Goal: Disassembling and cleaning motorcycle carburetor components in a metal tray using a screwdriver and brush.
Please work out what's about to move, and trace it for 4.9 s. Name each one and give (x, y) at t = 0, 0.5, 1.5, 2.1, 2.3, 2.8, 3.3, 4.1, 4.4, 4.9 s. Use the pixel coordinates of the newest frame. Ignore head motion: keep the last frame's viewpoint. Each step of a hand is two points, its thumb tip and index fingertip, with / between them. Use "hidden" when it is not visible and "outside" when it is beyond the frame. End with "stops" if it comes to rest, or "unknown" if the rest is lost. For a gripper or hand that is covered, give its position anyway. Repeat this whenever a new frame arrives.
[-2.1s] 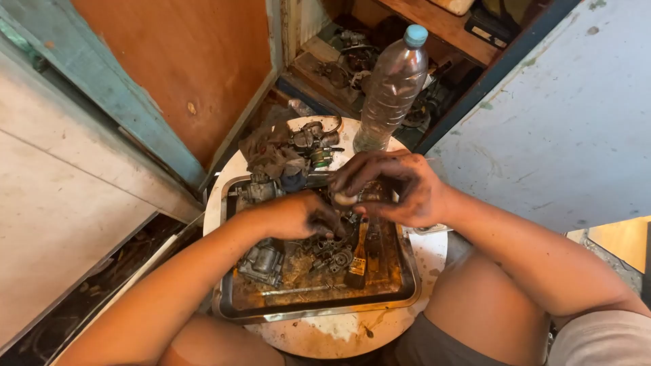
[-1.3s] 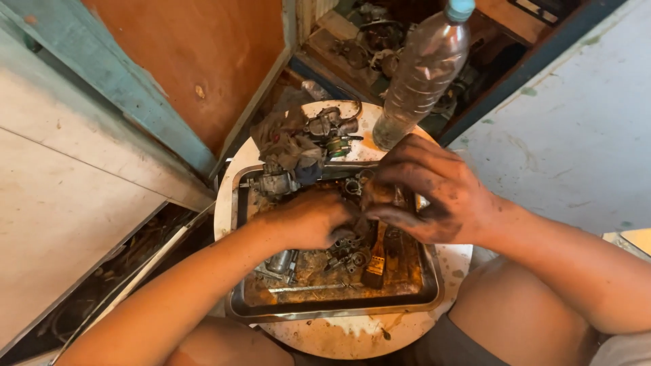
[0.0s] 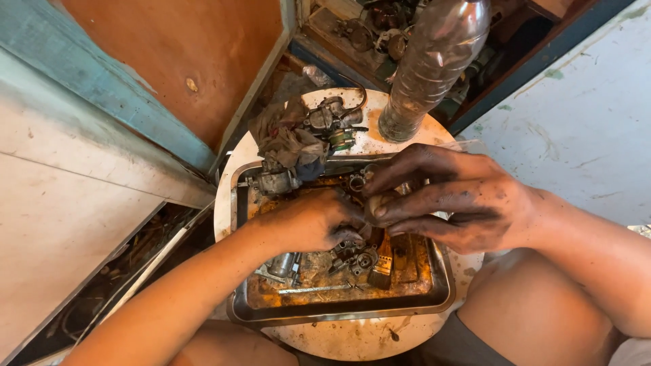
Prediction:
long screwdriver with rounded handle: (376, 211) (380, 202) (389, 229) (387, 234) (383, 218) (383, 216) (384, 213) (379, 218) (378, 210) (381, 210)
right hand: (398, 230)/(382, 216) (389, 222)/(380, 179) (398, 241)/(367, 214) (388, 261)/(361, 215) (371, 234)/(371, 199) (375, 230)/(367, 192) (377, 229)/(366, 191) (394, 226)/(359, 207) (392, 213)/(366, 196) (397, 207)/(363, 196)

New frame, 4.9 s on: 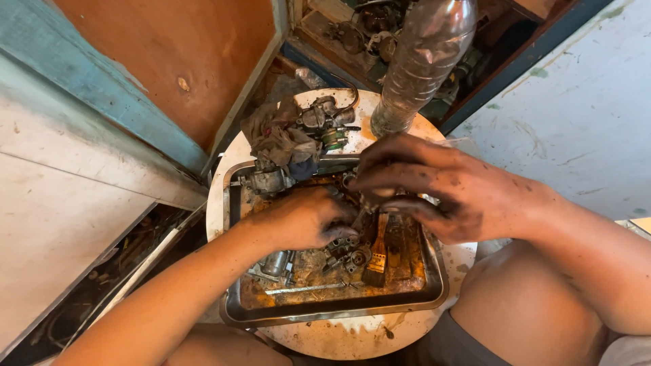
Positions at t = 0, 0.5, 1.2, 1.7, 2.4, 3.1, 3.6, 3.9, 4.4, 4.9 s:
long screwdriver with rounded handle: (374, 199) (373, 204) (377, 192) (418, 152) (420, 164) (411, 167) stops
left hand: (349, 239)/(356, 236) (353, 241)/(358, 234) (354, 240)/(359, 232) (329, 236)/(359, 233) (327, 256)/(358, 243) (328, 239)/(351, 231) (326, 241)/(345, 236) (331, 225)/(357, 220) (323, 241)/(349, 230) (324, 249)/(347, 234)
right hand: (390, 197)/(357, 186) (391, 201)/(361, 192) (368, 208)/(351, 172) (425, 124)/(427, 89) (411, 131)/(402, 112) (399, 138)/(393, 118) (396, 141)/(388, 119) (394, 139)/(390, 119) (398, 137)/(394, 121) (399, 135)/(395, 118)

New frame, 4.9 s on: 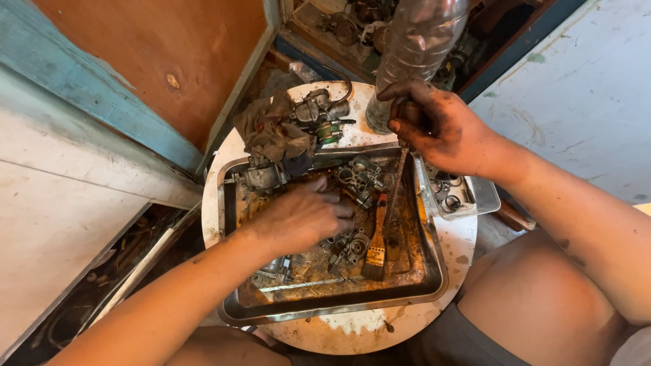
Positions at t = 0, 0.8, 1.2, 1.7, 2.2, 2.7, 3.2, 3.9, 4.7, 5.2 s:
left hand: (319, 244)/(342, 229) (322, 239)/(342, 225) (321, 238)/(342, 229) (309, 247)/(349, 228) (328, 248)/(347, 227) (329, 250)/(349, 223) (323, 236)/(340, 227) (304, 224)/(332, 214) (325, 238)/(347, 226) (329, 240)/(328, 235)

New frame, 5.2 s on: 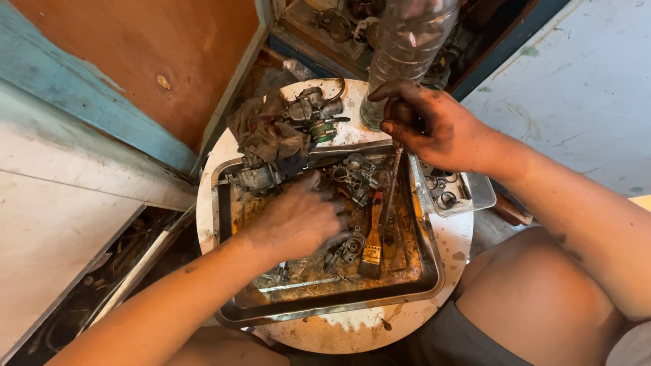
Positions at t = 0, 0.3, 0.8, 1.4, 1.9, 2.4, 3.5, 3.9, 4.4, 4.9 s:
long screwdriver with rounded handle: (397, 156) (396, 156) (430, 198) (430, 215) (435, 204) (430, 200) (424, 195) (422, 192) (422, 190) (431, 190)
thin metal carburetor jet tube: hidden hidden (335, 183) (326, 171) (330, 189) hidden hidden hidden hidden hidden
left hand: (325, 239)/(323, 235) (321, 234)/(339, 210) (321, 173)/(324, 161) (307, 153)/(307, 142) (319, 183)/(318, 170) (321, 225)/(334, 213) (304, 252)/(335, 221) (288, 265)/(292, 257) (294, 252)/(322, 226) (324, 204)/(334, 191)
right hand: (382, 127)/(374, 106) (384, 127)/(375, 106) (375, 173)/(364, 170) (353, 194)/(349, 200) (354, 174)/(346, 177) (356, 166)/(349, 165) (353, 161)/(347, 162) (351, 159)/(345, 160) (351, 158)/(345, 159) (359, 153)/(353, 154)

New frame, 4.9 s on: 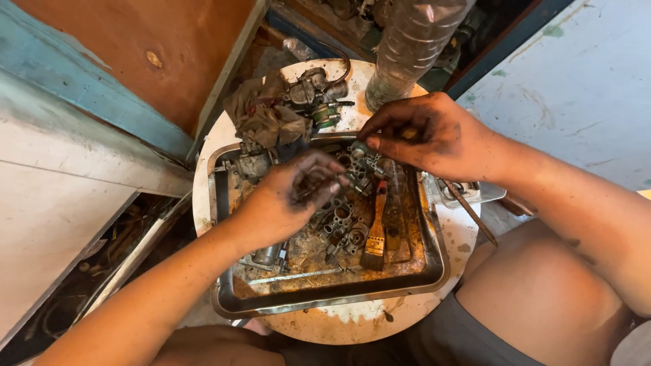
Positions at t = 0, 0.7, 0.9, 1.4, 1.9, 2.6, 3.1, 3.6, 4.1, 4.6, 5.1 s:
long screwdriver with rounded handle: (448, 184) (451, 185) (450, 185) (446, 186) (401, 160) (384, 157) (369, 174) (358, 202) (346, 200) (354, 204) (352, 199)
left hand: (330, 196)/(340, 182) (331, 213)/(342, 207) (328, 216)/(341, 209) (319, 220)/(346, 211) (337, 236)/(347, 206) (335, 231)/(340, 219) (336, 229)/(343, 217) (331, 226)/(342, 217) (323, 224)/(342, 215) (330, 223)/(349, 216) (342, 227)/(357, 211)
right hand: (370, 142)/(363, 143) (376, 143)/(368, 143) (374, 143)/(365, 142) (369, 145)/(361, 143) (409, 133)/(375, 99) (406, 129)/(379, 95) (372, 171)/(359, 138) (369, 217)/(344, 183) (374, 212)/(334, 179) (374, 230)/(362, 199) (374, 228)/(360, 201)

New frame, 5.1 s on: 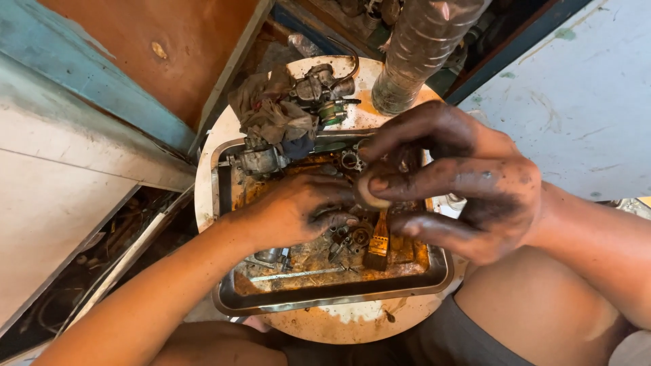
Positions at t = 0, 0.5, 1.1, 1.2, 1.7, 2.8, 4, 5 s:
long screwdriver with rounded handle: (372, 194) (371, 202) (378, 211) (379, 208) (378, 201) (363, 209) (358, 223) (367, 209)
left hand: (351, 224)/(367, 208) (341, 218)/(367, 206) (345, 222)/(363, 212) (342, 223)/(365, 211) (342, 221)/(364, 210) (332, 225)/(352, 215) (363, 204)/(359, 218) (334, 224)/(353, 212)
right hand: (395, 225)/(382, 196) (397, 227)/(386, 206) (399, 237)/(389, 208) (401, 236)/(386, 208) (391, 224)/(391, 199) (375, 234)/(352, 210) (378, 231)/(345, 217) (395, 217)/(369, 225)

